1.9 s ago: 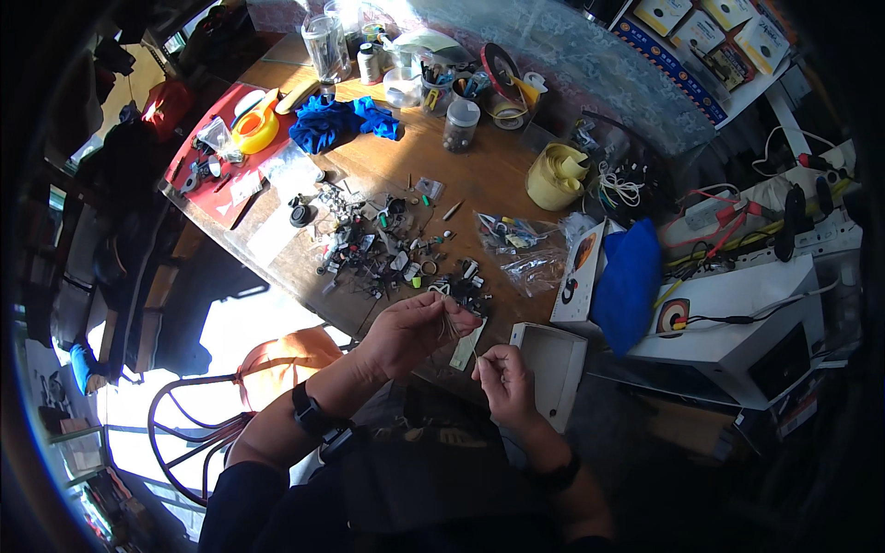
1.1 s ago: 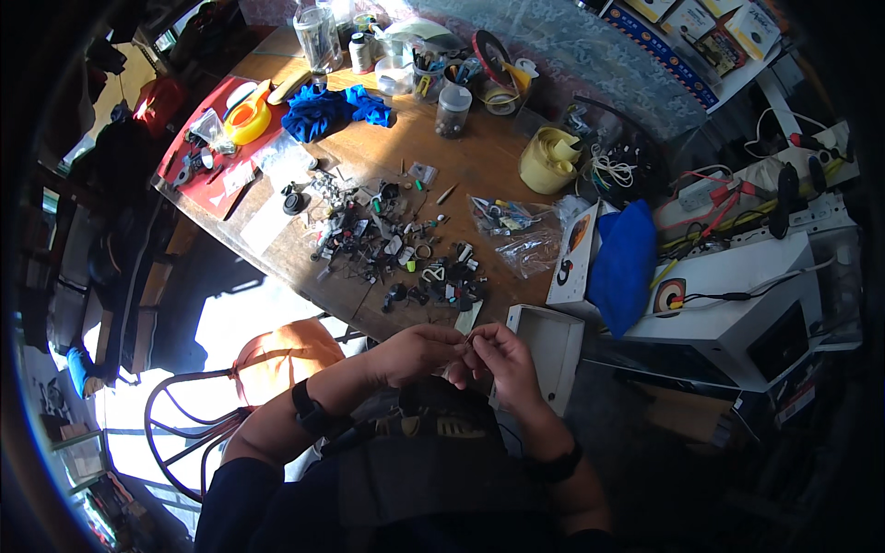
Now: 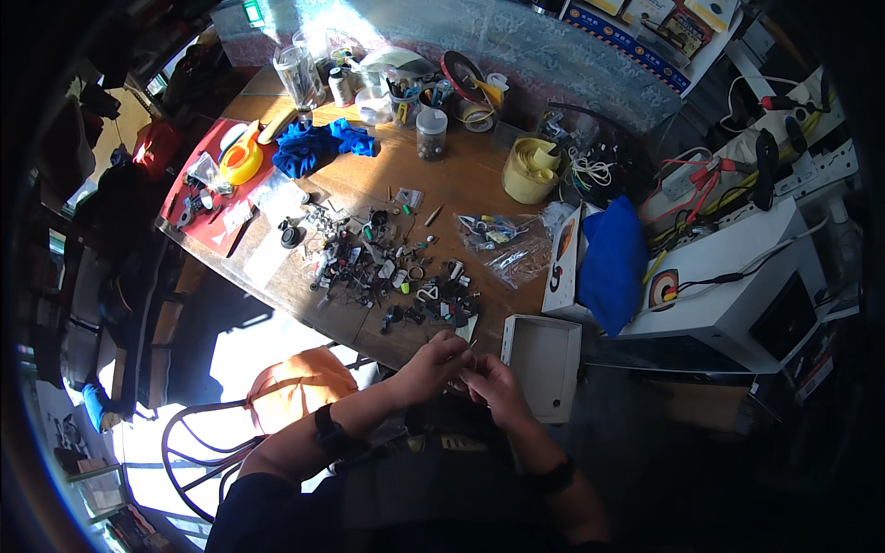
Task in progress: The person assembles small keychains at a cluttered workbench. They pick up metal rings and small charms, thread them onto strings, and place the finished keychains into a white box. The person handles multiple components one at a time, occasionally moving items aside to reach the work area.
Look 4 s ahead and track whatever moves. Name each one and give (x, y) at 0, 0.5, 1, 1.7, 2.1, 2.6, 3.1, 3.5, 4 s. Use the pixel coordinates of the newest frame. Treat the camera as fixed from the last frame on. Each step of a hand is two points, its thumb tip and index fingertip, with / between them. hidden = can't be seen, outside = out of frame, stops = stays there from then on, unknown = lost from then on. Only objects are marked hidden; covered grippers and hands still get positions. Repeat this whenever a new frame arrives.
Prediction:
small pale loop of string: (466, 361) (469, 351) (514, 355) (563, 336) (550, 336) stops
white card wound with black thread: (387, 270) (387, 270) (387, 270) (387, 270) (387, 270) (407, 290) (431, 315) (466, 327) (483, 334)
left hand: (467, 357)/(471, 361) (466, 345)/(475, 353) (454, 341)/(461, 343) (385, 328)/(393, 331) (373, 301)/(374, 304) (391, 278)/(385, 271) (415, 308)/(415, 314) (433, 326)/(442, 330) (450, 359)/(449, 361)
right hand: (463, 374)/(466, 371) (463, 367)/(462, 365) (514, 364)/(518, 363) (557, 347)/(556, 343) (548, 351)/(550, 345) (518, 363)/(518, 359) (451, 323)/(446, 317) (478, 332)/(475, 328) (491, 341)/(489, 337)

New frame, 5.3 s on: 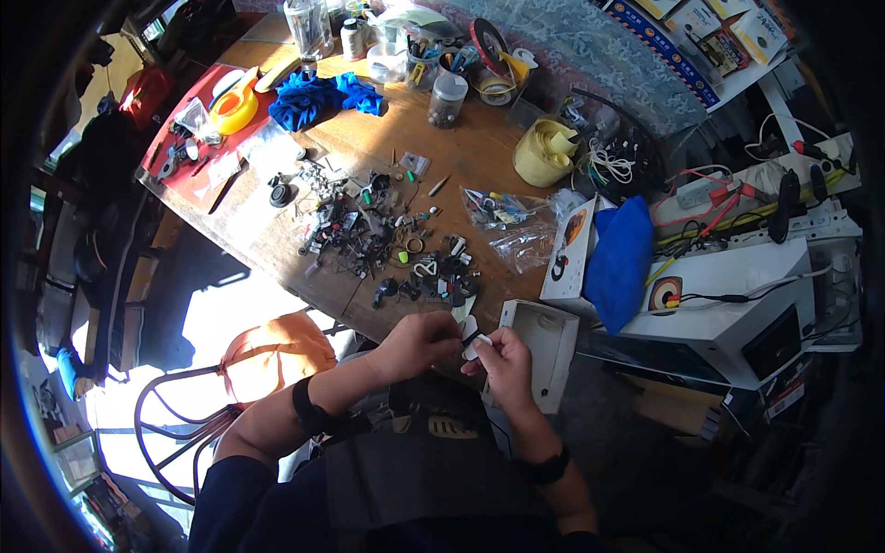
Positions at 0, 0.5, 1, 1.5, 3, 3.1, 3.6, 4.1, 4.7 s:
white card wound with black thread: (473, 337) (476, 331) (474, 327) (524, 348) hidden hidden (540, 342) stops
left hand: (455, 346)/(454, 341) (454, 339)/(455, 335) (455, 346)/(455, 338) (418, 357)/(420, 351) (392, 322)/(403, 308) (384, 320)/(395, 306) (300, 236)/(317, 248) (229, 185)/(254, 189) (257, 203)/(288, 217)
right hand: (478, 340)/(480, 345) (483, 335)/(483, 340) (489, 331)/(488, 336) (530, 355)/(528, 354) (491, 281)/(473, 279) (497, 280)/(478, 277) (598, 277)/(575, 264) (621, 276)/(596, 265) (501, 313)/(503, 309)

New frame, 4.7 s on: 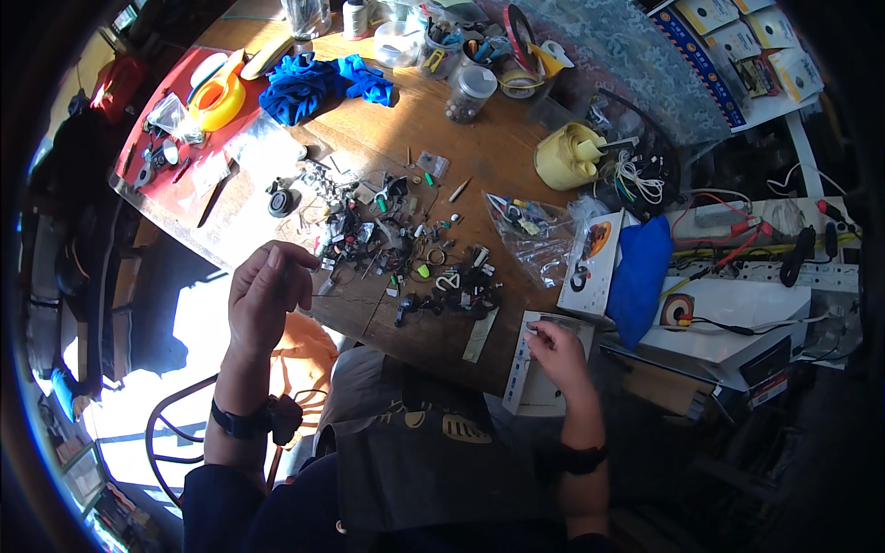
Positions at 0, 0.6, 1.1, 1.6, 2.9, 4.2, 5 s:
needle with long dark thread: hidden (430, 305) (475, 328) (544, 365) (479, 461) (442, 480) (471, 482)
left hand: (273, 249)/(313, 260) (273, 282)/(303, 293) (482, 335)/(484, 318) (511, 372)/(495, 380) (468, 463)/(468, 455) (379, 454)/(380, 452) (365, 443)/(383, 436)
right hand: (530, 333)/(529, 325) (433, 308)/(436, 302) (488, 339)/(482, 322) (545, 375)/(543, 370) (482, 476)/(467, 442) (448, 497)/(442, 501) (483, 482)/(475, 487)

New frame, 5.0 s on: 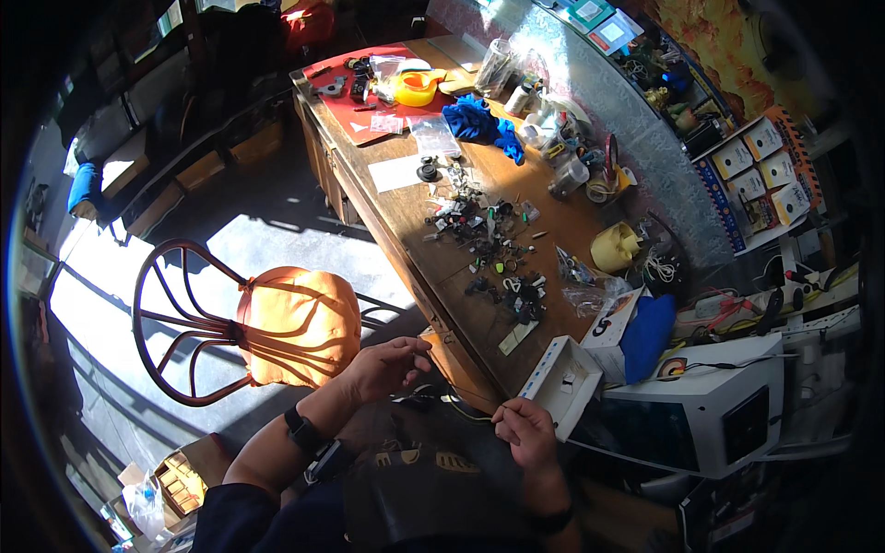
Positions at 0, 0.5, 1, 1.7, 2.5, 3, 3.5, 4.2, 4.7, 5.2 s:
needle with long dark thread: (491, 416) (533, 401) (551, 393) (582, 403) (580, 440) (533, 424) (473, 401) (480, 412) (477, 413) (496, 425)
left hand: (409, 345)/(427, 348) (407, 363)/(431, 381) (375, 347)/(405, 367) (358, 337)/(366, 339) (360, 369)/(365, 372) (454, 411)/(459, 395) (473, 407)/(474, 391) (477, 406)/(480, 404) (476, 402)/(477, 397) (458, 391)/(459, 389)
right hand: (508, 412)/(497, 417) (547, 404)/(536, 413) (573, 394)/(562, 404) (606, 408)/(598, 418) (606, 430)/(597, 434) (457, 410)/(448, 393) (469, 413)/(467, 407) (491, 397)/(497, 392) (484, 408)/(489, 404) (489, 424)/(492, 419)

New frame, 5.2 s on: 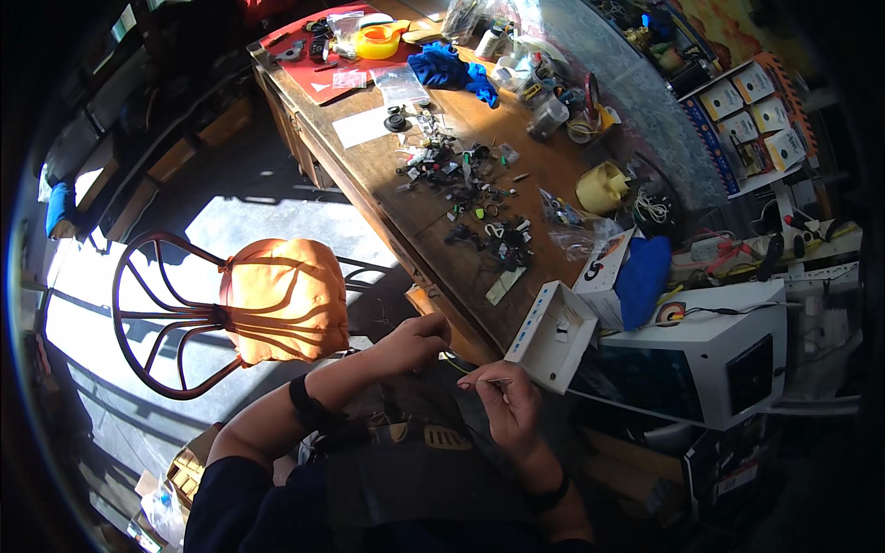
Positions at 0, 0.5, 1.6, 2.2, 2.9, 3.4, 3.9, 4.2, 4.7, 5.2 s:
needle with long dark thread: (487, 383) (492, 366) (576, 379) (679, 410) (651, 407) (701, 432) (525, 362) (522, 367) (618, 368) (691, 424)
left hand: (444, 348)/(444, 346) (474, 371)/(480, 367) (396, 338)/(367, 344) (287, 314)/(285, 313) (452, 349)/(448, 329) (272, 288)/(268, 292) (525, 359)/(547, 365) (514, 369)/(516, 381) (406, 365)/(406, 358) (296, 325)/(292, 328)
right hand: (477, 384)/(480, 378) (496, 368)/(493, 363) (592, 373)/(592, 375) (697, 400)/(690, 400) (661, 414)/(647, 413) (713, 430)/(710, 427) (537, 364)/(539, 365) (536, 365)/(538, 363) (640, 356)/(634, 352) (703, 424)/(700, 425)

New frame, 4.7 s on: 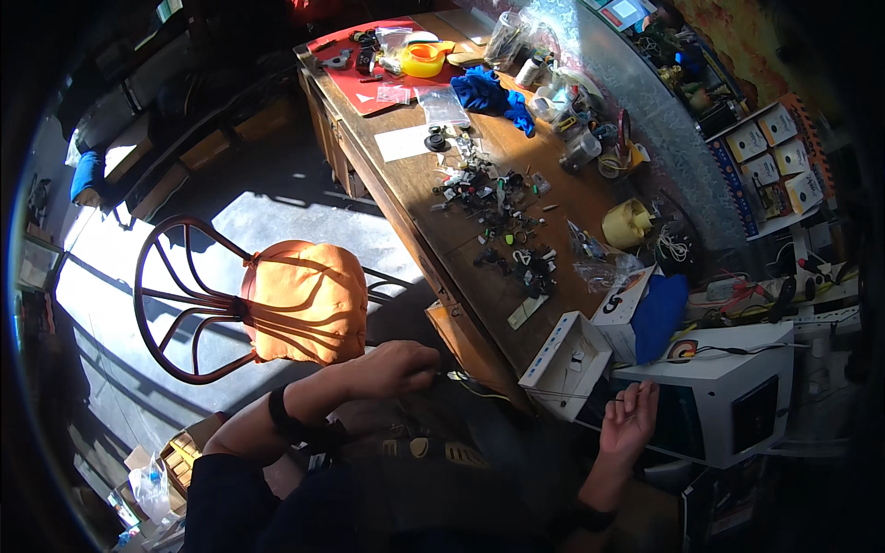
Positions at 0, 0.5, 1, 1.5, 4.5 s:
needle with long dark thread: (629, 397) (693, 457) (697, 485) (662, 463) hidden
left hand: (429, 377)/(428, 371) (321, 327)/(317, 330) (330, 321)/(332, 315) (500, 390)/(506, 387) (432, 349)/(440, 355)
right hand: (651, 387)/(645, 383) (704, 461)/(701, 462) (698, 497)/(696, 495) (660, 467)/(658, 464) unknown

